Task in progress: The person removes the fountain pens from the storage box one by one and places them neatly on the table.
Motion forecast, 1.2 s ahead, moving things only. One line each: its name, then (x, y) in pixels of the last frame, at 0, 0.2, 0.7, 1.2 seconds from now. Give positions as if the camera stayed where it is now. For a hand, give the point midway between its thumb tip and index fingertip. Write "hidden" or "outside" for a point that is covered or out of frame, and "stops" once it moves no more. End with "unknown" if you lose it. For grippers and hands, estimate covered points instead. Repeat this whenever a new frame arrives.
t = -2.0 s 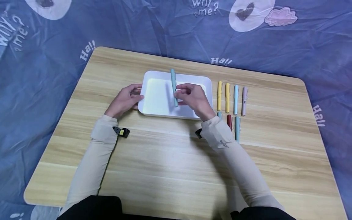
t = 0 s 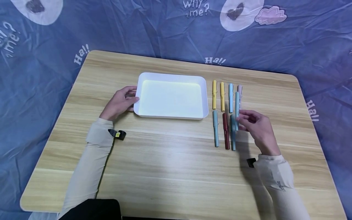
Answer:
light blue fountain pen: (237, 111) (243, 118) (244, 131) (243, 133)
right hand: (242, 116) (247, 123) (250, 135) (249, 137)

